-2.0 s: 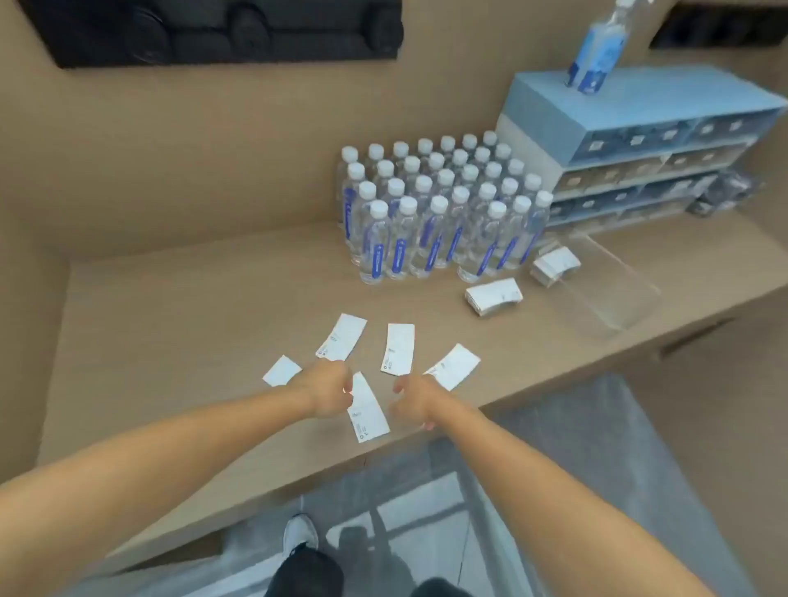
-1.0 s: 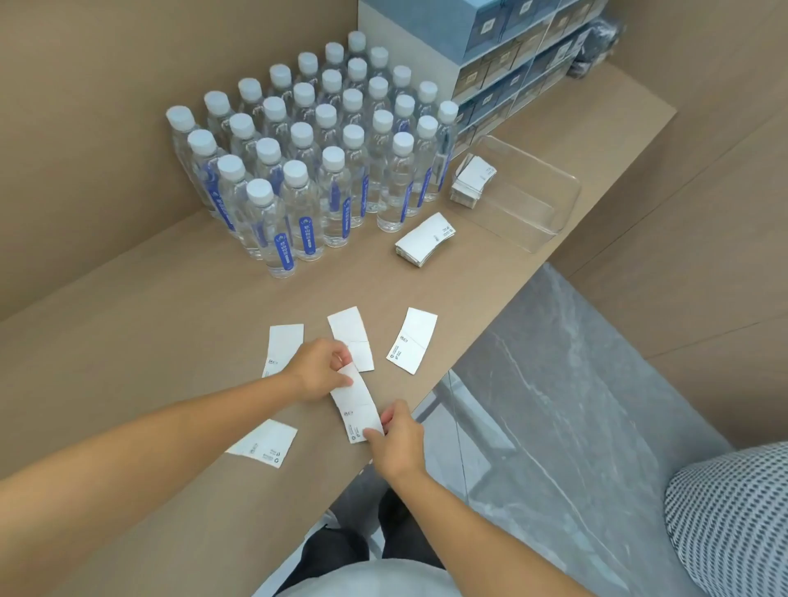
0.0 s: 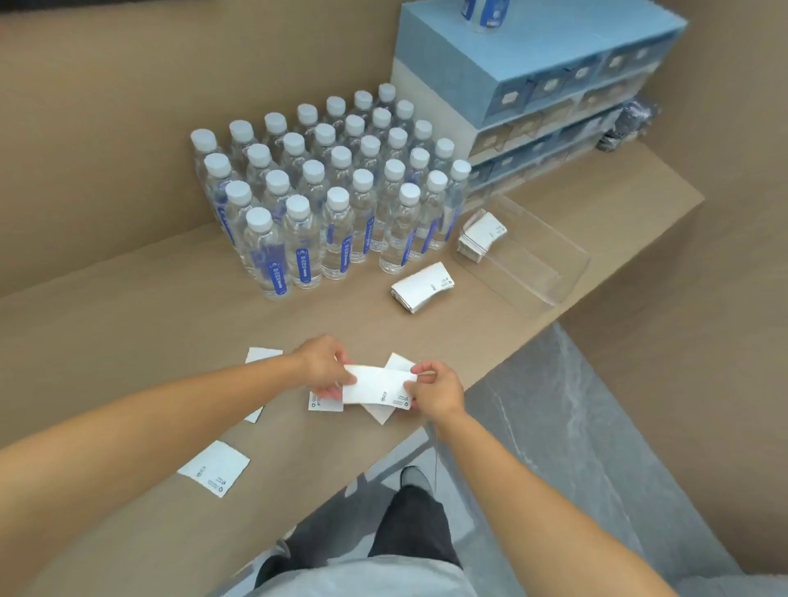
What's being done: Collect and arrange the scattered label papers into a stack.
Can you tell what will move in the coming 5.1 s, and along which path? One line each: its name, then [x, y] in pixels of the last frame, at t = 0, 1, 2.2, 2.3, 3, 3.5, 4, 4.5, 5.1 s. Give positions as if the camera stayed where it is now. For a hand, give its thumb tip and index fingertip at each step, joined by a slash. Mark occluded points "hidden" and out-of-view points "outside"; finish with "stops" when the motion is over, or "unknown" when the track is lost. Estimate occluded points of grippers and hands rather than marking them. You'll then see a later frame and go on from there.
white label paper: [378, 386] [386, 388] [402, 391] [406, 393] [389, 393] [392, 391] [392, 391] hidden hidden
white label paper: [396, 366] hidden [381, 379] [381, 382] hidden hidden hidden hidden hidden
white label paper: [325, 401] [325, 401] [325, 401] [325, 401] [325, 401] [324, 380] [347, 370] [391, 389] [392, 394]
white label paper: [260, 364] [260, 364] [260, 364] [260, 364] [260, 364] [260, 364] [260, 364] [260, 364] [255, 380]
left hand: [351, 385]/[345, 371] [366, 416]/[360, 410] [382, 418]/[376, 408] [389, 421]/[382, 414] [361, 416]/[365, 413] [347, 401]/[310, 401] [354, 404]/[327, 383] [397, 418]/[368, 397] [243, 410]/[232, 413]
right hand: [409, 387]/[410, 375] [400, 361]/[394, 355] [413, 368]/[400, 357] [413, 367]/[403, 359] [394, 356]/[388, 352] [329, 359]/[318, 342] [363, 349]/[363, 341] [410, 365]/[406, 362] [284, 361]/[277, 354]

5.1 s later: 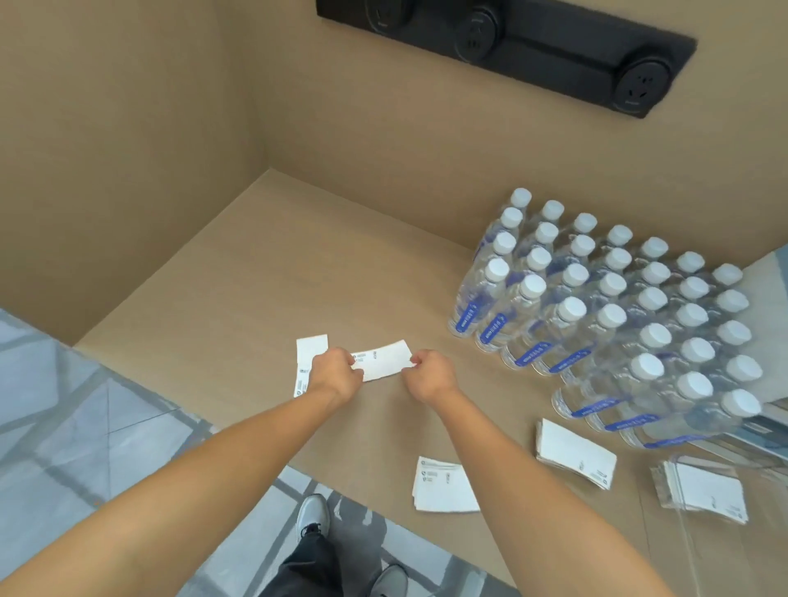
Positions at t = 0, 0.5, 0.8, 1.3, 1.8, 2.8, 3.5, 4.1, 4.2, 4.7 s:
white label paper: [382, 361] [381, 367] [408, 378] [453, 464] [451, 487] stops
white label paper: [308, 361] [308, 361] [308, 361] [308, 361] [308, 361] [314, 370] [324, 376] [397, 388] [418, 404] [453, 475]
left hand: [356, 368]/[350, 362] [355, 361]/[353, 363] [378, 372]/[376, 370] [423, 457]/[421, 458] [424, 489]/[423, 480] [303, 407]/[303, 406] [302, 396]/[295, 394] [373, 388]/[364, 383] [395, 401]/[387, 394] [434, 475]/[430, 473]
right hand: [409, 369]/[411, 361] [411, 357]/[408, 355] [445, 374]/[441, 366] [494, 465]/[487, 453] [500, 487]/[485, 474] [331, 349]/[323, 345] [343, 347]/[343, 345] [431, 389]/[431, 391] [454, 409]/[456, 412] [495, 484]/[499, 487]

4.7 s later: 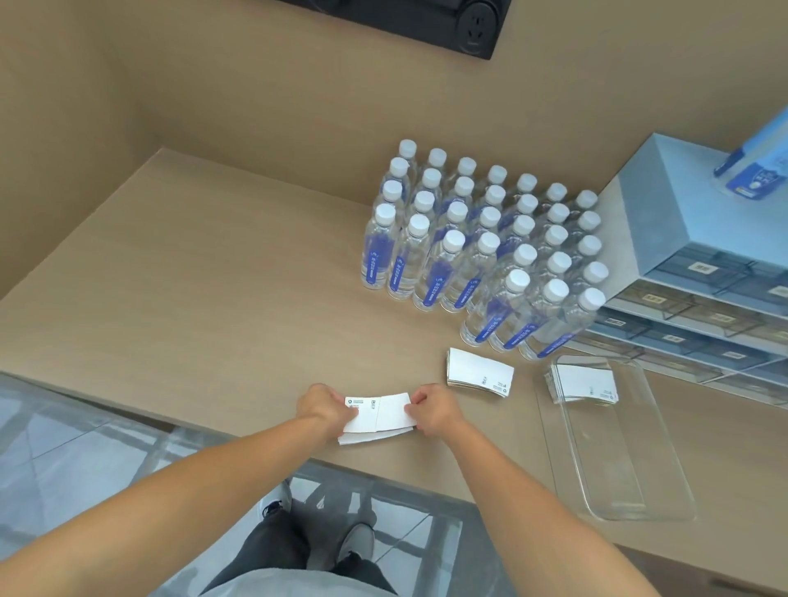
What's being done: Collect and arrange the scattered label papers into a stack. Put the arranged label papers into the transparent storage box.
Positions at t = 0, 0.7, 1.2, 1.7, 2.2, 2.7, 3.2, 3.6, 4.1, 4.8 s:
white label paper: [378, 412] [372, 426] [375, 423] [442, 421] [474, 414] [477, 380] [500, 379] [493, 374] [486, 363] hidden
left hand: [353, 410]/[348, 408] [357, 429]/[338, 406] [360, 428]/[344, 407] [430, 419]/[424, 411] [471, 394]/[467, 382] [494, 403]/[493, 386] [497, 395]/[511, 374] [498, 379]/[498, 368] [476, 355]/[467, 348] [470, 365]/[450, 356]
right hand: [411, 409]/[411, 409] [401, 425]/[402, 406] [401, 424]/[402, 410] [470, 428]/[469, 419] [494, 433]/[504, 431] [454, 399]/[450, 399] [512, 348]/[508, 365] [520, 354]/[515, 362] [506, 363]/[508, 366] [502, 373]/[501, 374]

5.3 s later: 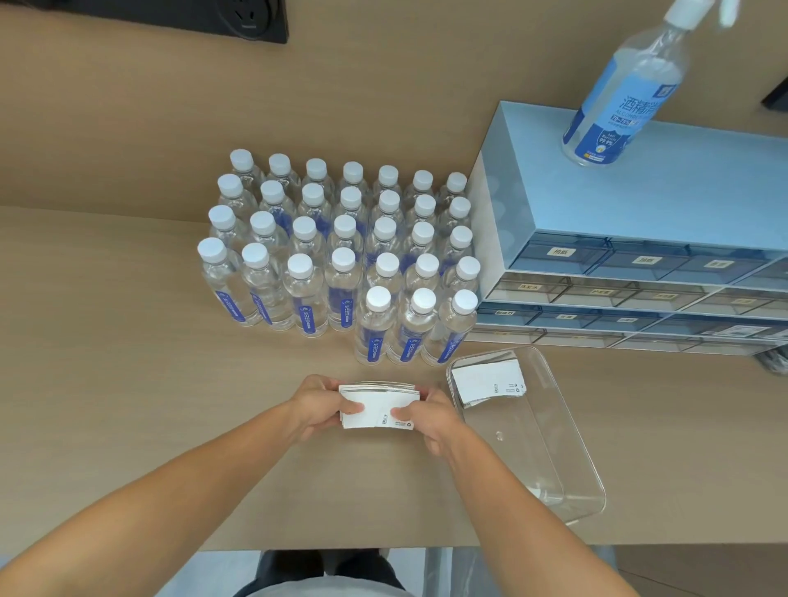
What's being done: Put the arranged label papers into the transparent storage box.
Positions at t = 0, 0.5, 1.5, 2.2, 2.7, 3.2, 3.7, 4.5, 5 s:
stack of white label papers: [378, 406] [383, 407] [368, 478] [559, 435] [569, 431] [544, 428] [528, 419] [523, 412] [531, 413]
left hand: [360, 412]/[360, 395] [355, 368]/[366, 376] [346, 416]/[359, 426] [494, 398]/[493, 402] [521, 394]/[509, 400] [501, 422]/[480, 413] [488, 424]/[464, 421] [486, 411]/[446, 412] [480, 409]/[451, 405]
right hand: [390, 418]/[401, 395] [392, 394]/[388, 383] [405, 423]/[391, 433] [544, 392]/[526, 402] [526, 399]/[512, 406] [520, 417]/[518, 409] [510, 414]/[501, 400] [502, 400]/[514, 391] [519, 403]/[517, 376]

